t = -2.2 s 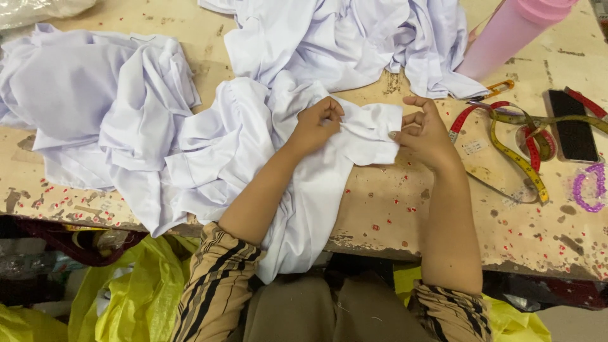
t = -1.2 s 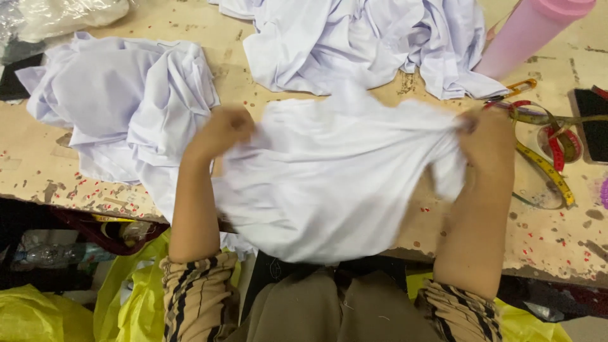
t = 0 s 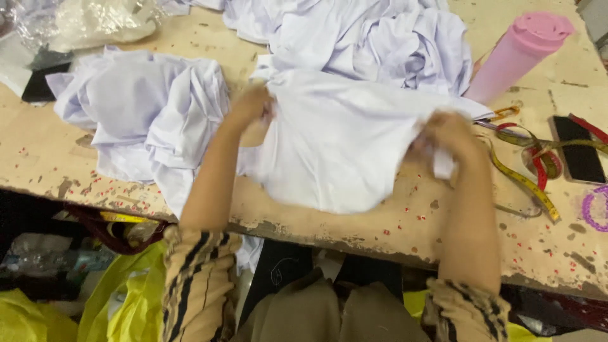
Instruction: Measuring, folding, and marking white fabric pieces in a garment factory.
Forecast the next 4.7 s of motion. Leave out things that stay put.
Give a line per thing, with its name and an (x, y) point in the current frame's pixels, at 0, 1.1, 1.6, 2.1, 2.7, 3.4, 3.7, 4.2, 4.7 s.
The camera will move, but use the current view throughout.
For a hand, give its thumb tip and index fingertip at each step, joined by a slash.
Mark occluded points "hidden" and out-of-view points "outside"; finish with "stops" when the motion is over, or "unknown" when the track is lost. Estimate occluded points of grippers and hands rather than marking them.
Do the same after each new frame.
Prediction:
white shirt: (342, 138) (345, 145) (324, 151) (271, 143) (124, 124) (168, 92) stops
white shirt: (318, 38) (318, 38) (318, 38) (318, 38) (318, 38) (318, 38) (318, 38) (324, 29) (303, 147)
white shirt: (427, 52) (427, 52) (427, 52) (427, 52) (427, 52) (438, 45) (418, 24) (416, 68) (433, 66)
left hand: (270, 96)/(267, 101) (283, 139)/(262, 116) (274, 129)/(281, 129) (257, 137)/(249, 128) (123, 138)/(57, 144) (323, 130)/(325, 119) (321, 123)/(325, 110) (314, 35)/(338, 35) outside
right hand: (425, 123)/(427, 123) (413, 136)/(438, 101) (321, 133)/(321, 107) (289, 113)/(309, 80) (192, 102)/(179, 79) (405, 68)/(410, 32) outside (356, 64)/(359, 66) (384, 117)/(384, 102)

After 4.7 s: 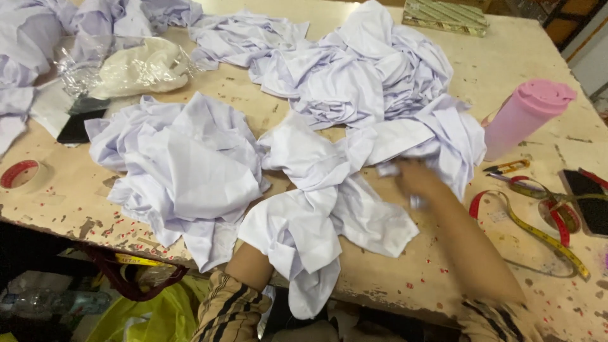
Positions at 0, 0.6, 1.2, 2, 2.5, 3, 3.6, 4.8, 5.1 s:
white shirt: (318, 204) (360, 174) (379, 202) (369, 217) (345, 236) (401, 231) (374, 245) (376, 237) (379, 238)
left hand: (383, 74)/(384, 77) (330, 158)/(327, 150) (310, 190)/(319, 160) (335, 187)/(331, 196) (326, 178)/(307, 152) (297, 198)/(288, 195) (302, 194)/(296, 182) (275, 168)/(280, 169) (262, 160)/(272, 171)
right hand: (395, 177)/(394, 164) (377, 174)/(379, 155) (482, 192)/(486, 191) (399, 217)/(401, 200) (362, 226)/(354, 196) (525, 196)/(511, 186) (440, 214)/(444, 209) (488, 206)/(485, 195) (519, 195)/(501, 200)

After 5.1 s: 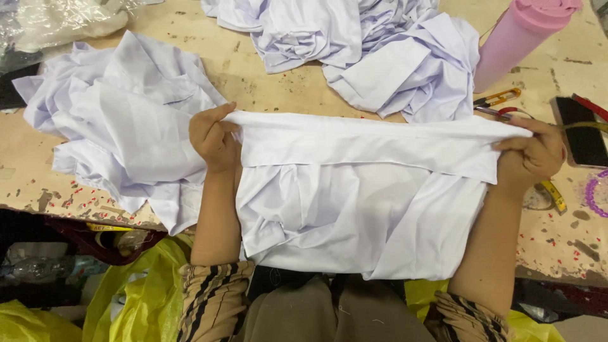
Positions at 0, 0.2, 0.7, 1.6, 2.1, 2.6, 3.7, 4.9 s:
white shirt: (361, 195) (362, 196) (360, 214) (285, 160) (341, 147) (348, 156) (376, 150) (395, 147)
left hand: (216, 120)/(230, 132) (230, 125)/(238, 123) (245, 129)/(235, 138) (219, 8)/outside (325, 96)/(325, 87) (312, 118)/(313, 116) (323, 170)/(328, 136) (276, 148)/(276, 128)
right hand: (519, 137)/(497, 145) (494, 146)/(482, 140) (476, 150)/(478, 143) (329, 158)/(325, 134) (394, 138)/(425, 95) (417, 143)/(433, 123) (482, 89)/(495, 91) (500, 101)/(498, 110)

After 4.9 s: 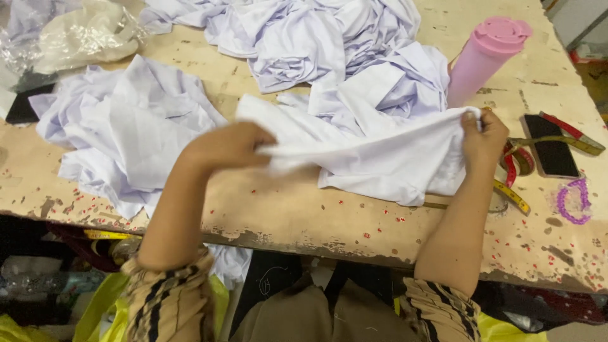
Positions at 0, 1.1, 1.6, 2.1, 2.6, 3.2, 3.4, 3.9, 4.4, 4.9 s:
white shirt: (375, 152) (366, 171) (349, 176) (336, 149) (354, 151) (351, 156) (348, 156) (344, 153) (343, 156) (346, 161)
left hand: (266, 152)/(267, 134) (312, 161)/(310, 159) (284, 153)/(284, 143) (240, 100)/(239, 89) (247, 123)/(248, 119) (238, 117)/(239, 111) (238, 115)/(239, 111) (221, 117)/(230, 125) (231, 129)/(234, 125) (277, 132)/(280, 106)
right hand: (469, 112)/(468, 120) (479, 111)/(477, 109) (471, 110)/(468, 107) (449, 100)/(453, 99) (478, 139)/(479, 131) (480, 135)/(484, 130) (478, 134)/(481, 130) (501, 145)/(484, 137) (485, 143)/(476, 137) (451, 135)/(446, 126)

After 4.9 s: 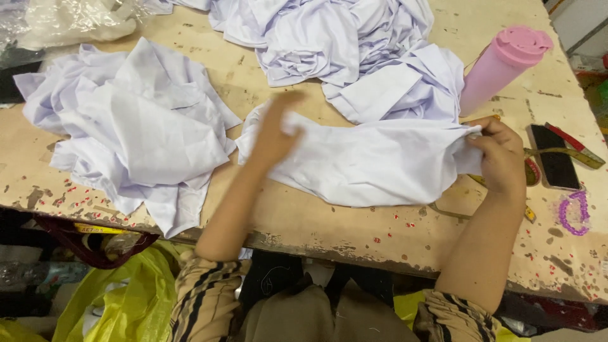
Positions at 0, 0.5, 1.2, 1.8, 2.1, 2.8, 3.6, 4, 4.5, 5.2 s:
white shirt: (361, 161) (370, 166) (359, 159) (361, 163) (363, 166) (370, 157) (357, 168) (355, 156) (353, 156) (356, 147)
orange thread snips: (487, 120) (487, 120) (487, 120) (487, 120) (487, 120) (487, 120) hidden hidden (530, 111) (389, 169)
left hand: (296, 128)/(301, 100) (355, 154)/(356, 160) (353, 155)/(357, 169) (352, 153)/(353, 168) (358, 161)/(349, 155) (281, 116)/(281, 119) (337, 145)/(339, 145) (337, 139)/(323, 152) (348, 143)/(350, 138) (354, 149)/(355, 139)
right hand: (473, 142)/(470, 133) (423, 134)/(433, 122) (373, 156)/(377, 156) (391, 151)/(391, 145) (399, 149)/(398, 149) (469, 129)/(469, 133) (475, 121)/(478, 116) (484, 128)/(483, 124) (520, 127)/(538, 107) (369, 159)/(367, 158)

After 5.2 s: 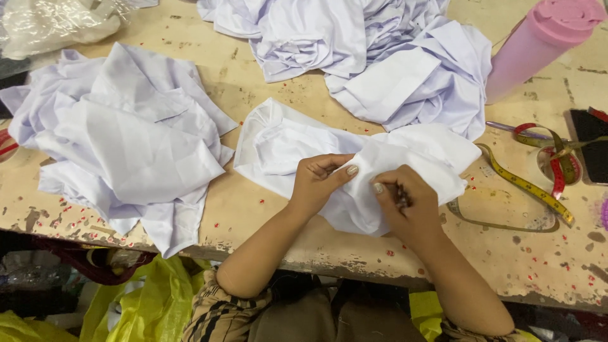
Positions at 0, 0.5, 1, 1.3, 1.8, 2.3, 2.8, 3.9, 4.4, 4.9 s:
orange thread snips: (402, 197) (405, 193) (407, 179) (401, 188) (422, 185) (387, 188) (386, 187) (389, 188) (439, 168) (533, 141)
left hand: (359, 169)/(359, 156) (367, 179)/(363, 164) (363, 175)/(360, 159) (362, 176)/(359, 160) (360, 174)/(360, 160) (357, 173)/(358, 160) stops
right hand: (377, 182)/(375, 180) (380, 180)/(382, 178) (384, 176)/(384, 175) (376, 179)/(378, 175) (416, 176)/(409, 166) (384, 188)/(392, 177) (384, 187)/(391, 178) (386, 188)/(393, 177) (436, 163)/(443, 152) (501, 132)/(521, 111)

